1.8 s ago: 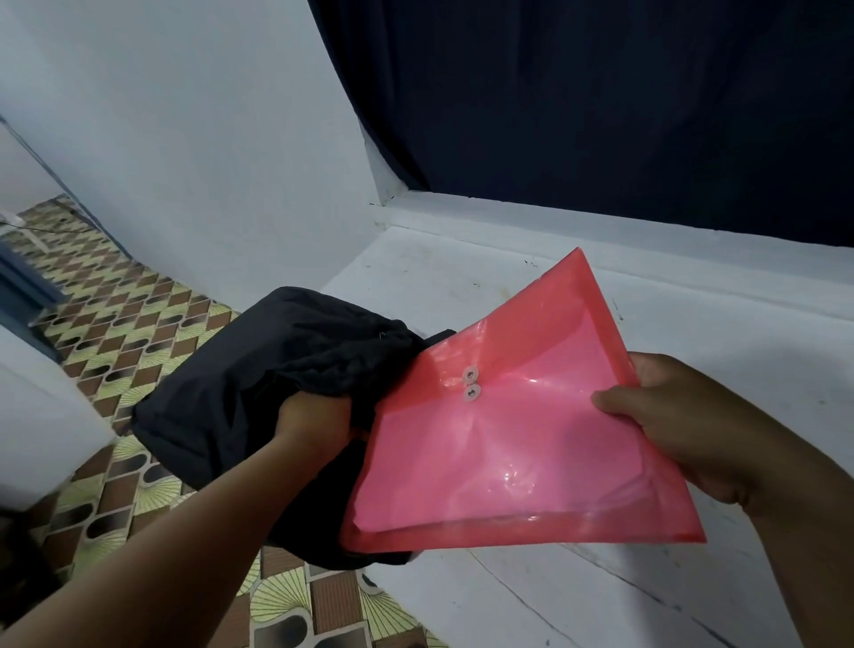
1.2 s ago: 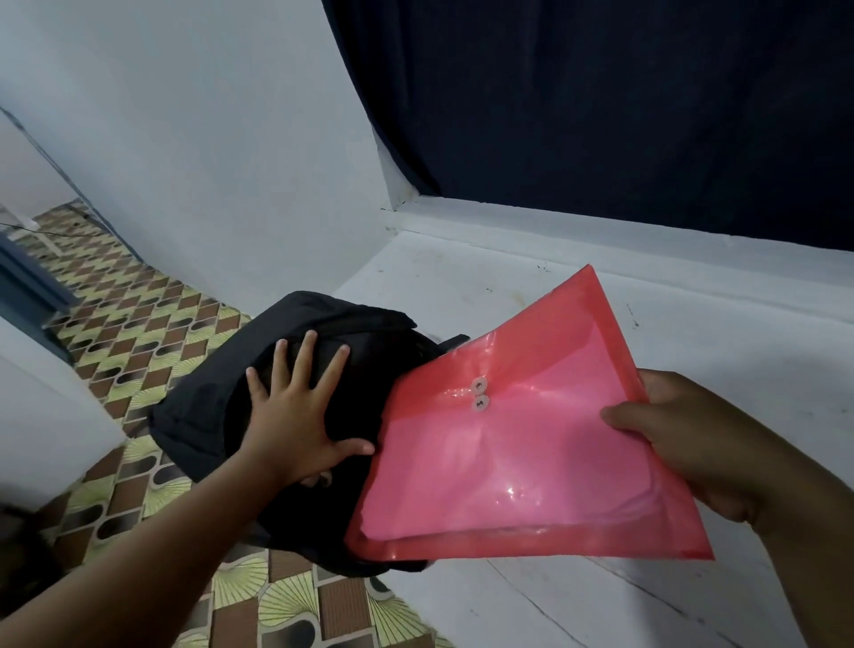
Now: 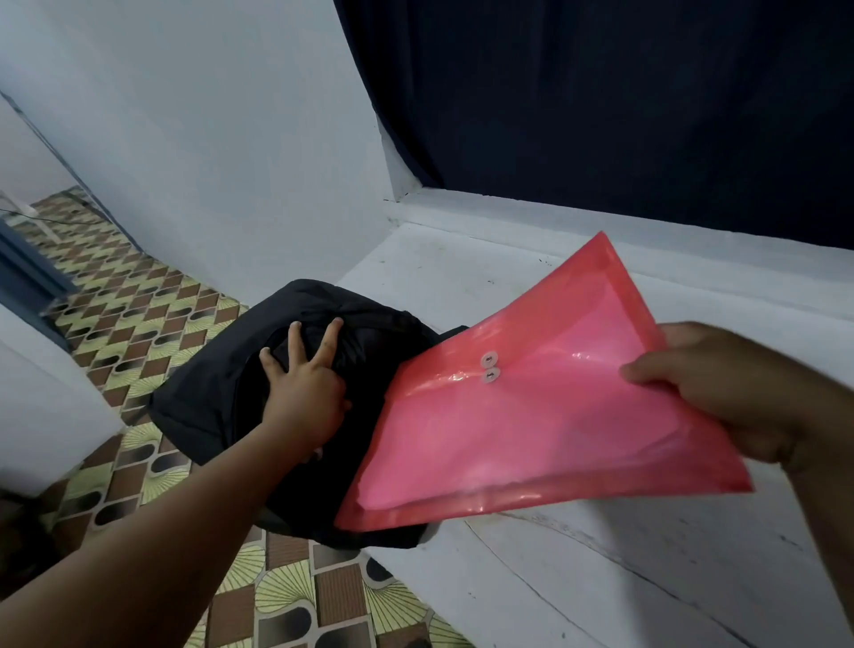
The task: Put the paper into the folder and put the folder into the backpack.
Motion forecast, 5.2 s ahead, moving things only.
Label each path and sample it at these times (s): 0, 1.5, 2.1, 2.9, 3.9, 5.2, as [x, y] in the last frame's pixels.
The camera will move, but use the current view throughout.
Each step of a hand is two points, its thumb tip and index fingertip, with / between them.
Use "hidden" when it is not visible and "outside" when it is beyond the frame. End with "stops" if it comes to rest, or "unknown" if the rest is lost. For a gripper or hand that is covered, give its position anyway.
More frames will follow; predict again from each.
red plastic folder with paper inside: [534, 408] [403, 407] [420, 441] hidden hidden hidden
black backpack: [287, 394] [321, 414] [350, 420] [367, 412] [371, 371] [659, 437]
left hand: [347, 405]/[338, 407] [373, 388]/[366, 382] [349, 315]/[343, 319] [393, 497]/[385, 441] [395, 404]/[443, 361] [746, 383]/[719, 372]
right hand: [630, 376]/[605, 373] [407, 434]/[391, 420] [482, 446]/[472, 422] [524, 400]/[529, 395] [564, 423]/[528, 392] [820, 475]/[814, 450]

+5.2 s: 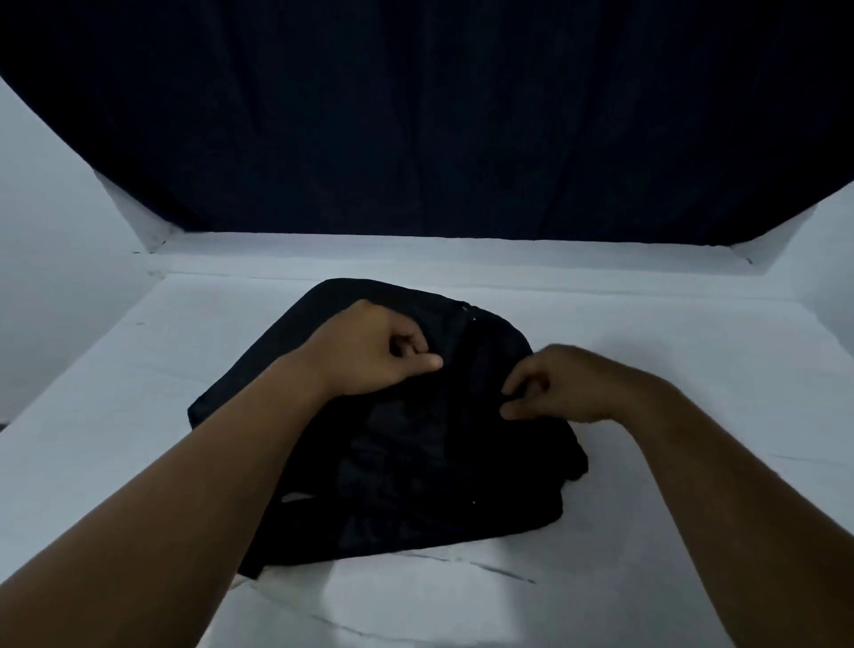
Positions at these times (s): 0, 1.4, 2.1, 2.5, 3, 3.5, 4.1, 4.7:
black backpack: [394, 428] [407, 403] [398, 407] [399, 406] [406, 397] [404, 399] [404, 392] [404, 391]
left hand: [437, 362]/[425, 358] [462, 318]/[468, 326] [438, 302]/[453, 312] [459, 295]/[461, 309] [456, 307]/[457, 316] [450, 301]/[455, 310] stops
right hand: [497, 417]/[501, 398] [484, 335]/[486, 341] [479, 437]/[478, 446] [480, 447]/[478, 450] [504, 298]/[484, 293] [474, 323]/[466, 326] [473, 312]/[469, 308] [541, 332]/[533, 330]

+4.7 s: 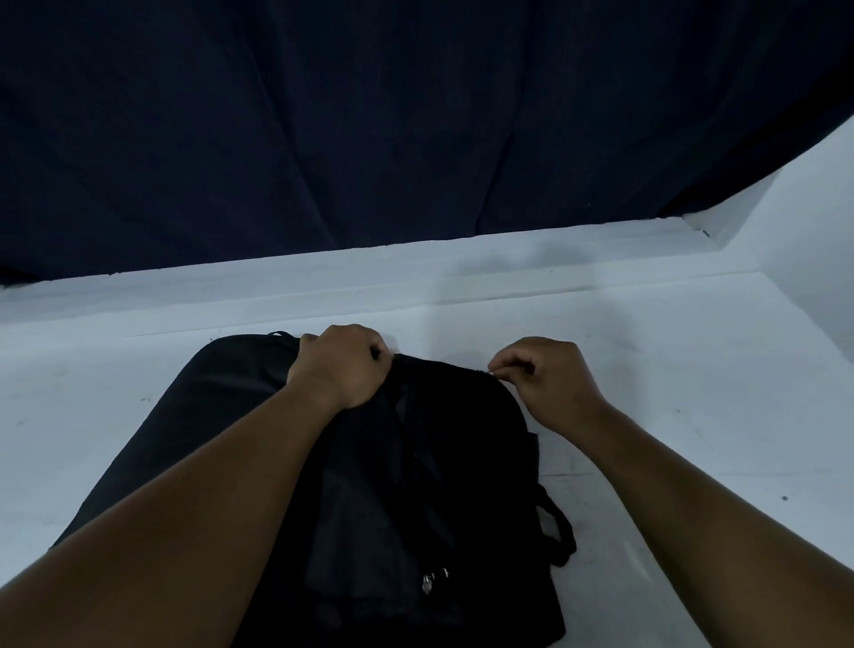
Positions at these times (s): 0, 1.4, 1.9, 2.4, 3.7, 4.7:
black backpack: [340, 488] [293, 549] [295, 621] [313, 643] [327, 606] [288, 571]
left hand: [385, 343]/[384, 360] [529, 474]/[541, 497] outside outside outside [156, 490]/[178, 469]
right hand: [502, 370]/[493, 370] outside outside [592, 624]/outside [546, 604]/outside [382, 589]/[424, 555]

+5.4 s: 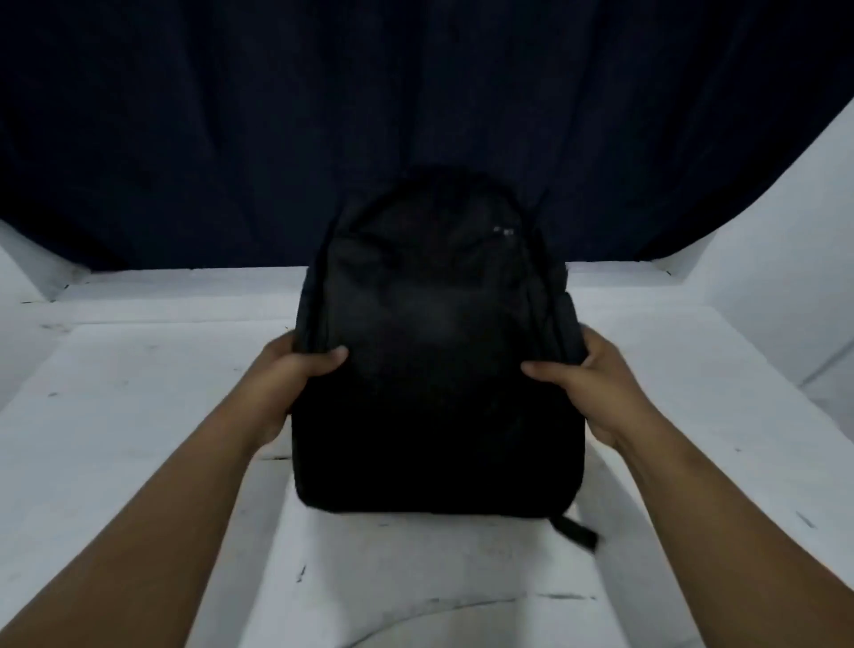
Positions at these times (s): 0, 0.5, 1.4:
black backpack: [438, 350] [475, 234] [463, 234]
left hand: [356, 359]/[345, 337] [405, 308]/[380, 262] [393, 284]/[371, 277]
right hand: [523, 373]/[535, 335] [533, 288]/[551, 252] [519, 270]/[537, 241]

